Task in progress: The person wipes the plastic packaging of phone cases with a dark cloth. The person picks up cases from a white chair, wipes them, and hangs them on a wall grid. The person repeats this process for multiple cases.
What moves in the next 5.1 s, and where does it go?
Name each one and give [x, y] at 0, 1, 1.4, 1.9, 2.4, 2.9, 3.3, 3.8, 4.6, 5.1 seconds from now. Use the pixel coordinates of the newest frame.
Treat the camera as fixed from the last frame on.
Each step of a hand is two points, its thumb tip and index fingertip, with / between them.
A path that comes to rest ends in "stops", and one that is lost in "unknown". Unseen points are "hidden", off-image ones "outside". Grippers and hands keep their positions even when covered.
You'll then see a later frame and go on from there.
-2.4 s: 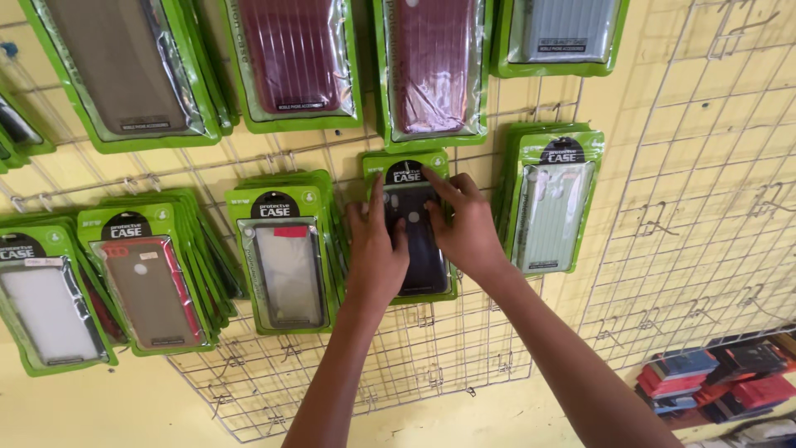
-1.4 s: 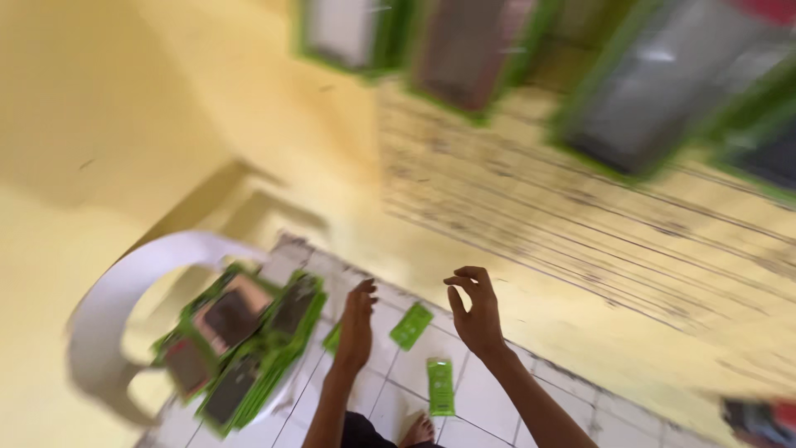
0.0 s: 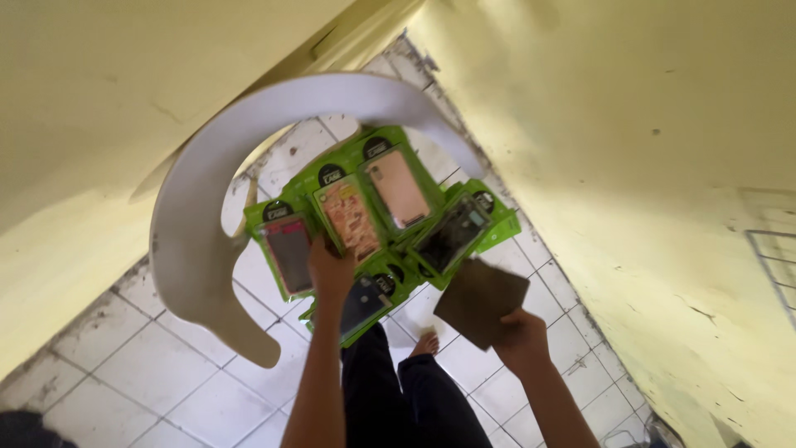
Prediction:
dark cloth: [480, 301] outside outside outside outside hidden outside [466, 404] [362, 244] [362, 244]
pink patterned phone case in green packaging: [347, 218] [523, 411] outside outside outside outside outside [309, 424] [341, 343] outside
left hand: [350, 248]/[324, 228] outside/[558, 443] outside outside outside outside outside [248, 436]/[293, 393] [324, 313]/[366, 302] outside/[660, 431]
right hand: [505, 313]/[496, 301] outside outside outside outside outside outside [464, 367]/[462, 362] [431, 263]/[429, 249] outside

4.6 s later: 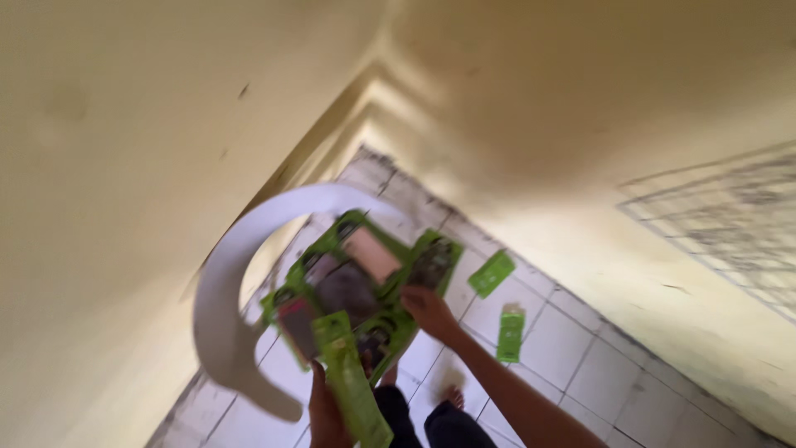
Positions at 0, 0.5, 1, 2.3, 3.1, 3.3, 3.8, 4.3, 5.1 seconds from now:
dark cloth: [345, 291] [345, 291] [345, 291] [345, 291] [345, 291] [345, 291] [345, 291] [372, 302] [590, 364]
pink patterned phone case in green packaging: [350, 380] [585, 404] outside outside outside stops
red-edged phone case in green packaging: [296, 324] [296, 324] [296, 324] [296, 324] [296, 324] [296, 324] [296, 324] [331, 328] [510, 378]
left hand: [326, 356]/[357, 340] [604, 407]/[605, 366] outside unknown
right hand: [405, 299]/[404, 289] [645, 437]/[646, 419] outside unknown

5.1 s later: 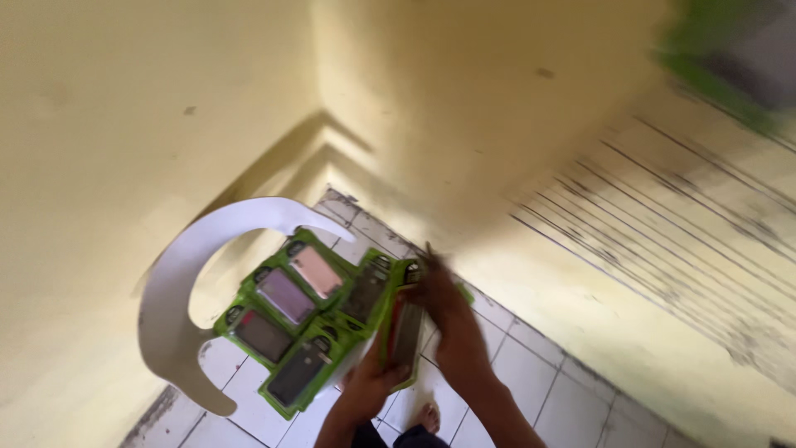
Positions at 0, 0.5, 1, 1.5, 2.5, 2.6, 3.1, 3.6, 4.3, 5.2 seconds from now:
dark cloth: [432, 276] [677, 412] outside outside outside outside [390, 370] [306, 298] hidden hidden
red-edged phone case in green packaging: [400, 326] [497, 404] [594, 447] [662, 433] [473, 375] [456, 376] [309, 396] [287, 425] [510, 346] outside
left hand: [402, 373]/[384, 315] outside/[472, 382] outside/[566, 417] outside/[596, 395] [443, 369]/[478, 348] [419, 374]/[462, 353] [287, 401]/[277, 392] [273, 426]/[253, 412] [503, 331]/[505, 312] unknown
right hand: [446, 320]/[438, 278] [603, 419]/[601, 372] outside outside outside outside [399, 367]/[395, 362] [320, 304]/[325, 291] [566, 375]/[580, 347] unknown

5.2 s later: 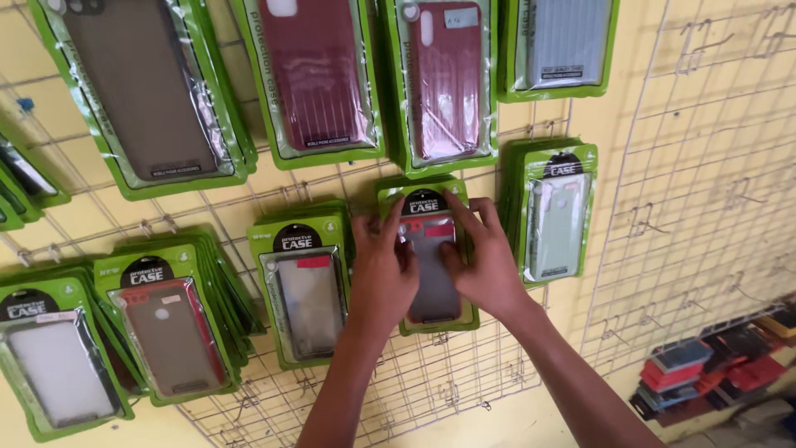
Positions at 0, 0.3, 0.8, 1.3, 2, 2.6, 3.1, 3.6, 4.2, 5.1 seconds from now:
red-edged phone case in green packaging: [429, 259] [421, 255] [426, 249] [419, 289] stops
left hand: [406, 252]/[401, 196] [406, 248]/[397, 197] [418, 294]/[388, 248] outside outside outside outside outside outside outside
right hand: [449, 252]/[447, 193] [441, 250]/[439, 196] [450, 301]/[452, 249] outside outside outside outside outside outside outside

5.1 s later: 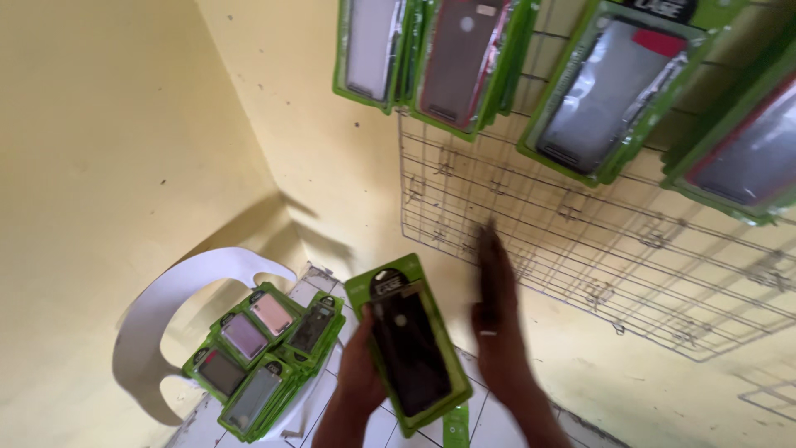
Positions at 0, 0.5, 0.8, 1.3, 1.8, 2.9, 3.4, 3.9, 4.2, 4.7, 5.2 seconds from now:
dark cloth: [489, 274] [347, 281] [333, 306] [328, 339] [341, 348] [278, 335] [271, 323] stops
black phone case in green packaging: [409, 346] [386, 357] [344, 322] [335, 312] [280, 298] [215, 426] [278, 371] [460, 347] [606, 352] outside outside
left hand: [367, 309]/[400, 299] [346, 311]/[371, 286] [303, 295]/[337, 274] [282, 282]/[322, 276] [242, 278]/[271, 265] [171, 430]/[204, 416] [256, 351]/[275, 358] [453, 328]/[465, 331] [595, 319]/[600, 269] outside outside
right hand: [463, 312]/[475, 268] [338, 330]/[323, 277] [326, 354]/[307, 302] [337, 394]/[311, 347] [362, 382]/[345, 354] [283, 338]/[293, 336] [325, 320]/[326, 321] [480, 344]/[499, 316] [631, 351]/[658, 322] outside outside

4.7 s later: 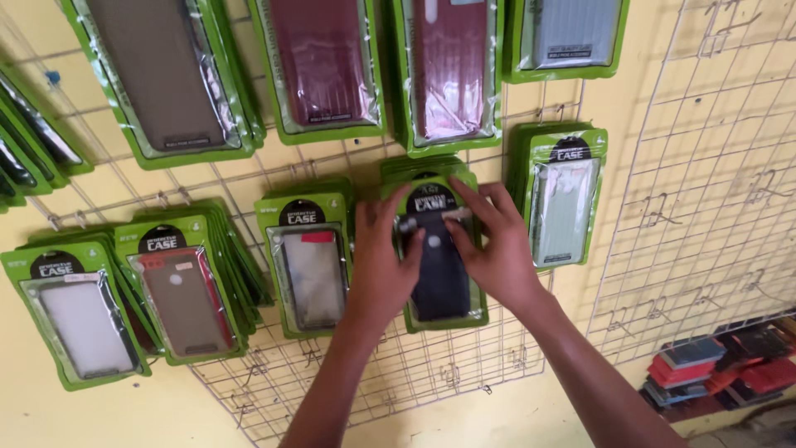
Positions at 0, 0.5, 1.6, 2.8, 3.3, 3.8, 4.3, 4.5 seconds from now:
black phone case in green packaging: [438, 255] [429, 234] [419, 275] hidden hidden hidden hidden hidden
left hand: [420, 236]/[407, 185] [421, 216]/[407, 168] outside outside outside outside outside outside
right hand: [451, 227]/[451, 178] [444, 212]/[446, 166] outside/[249, 447] outside outside outside outside outside

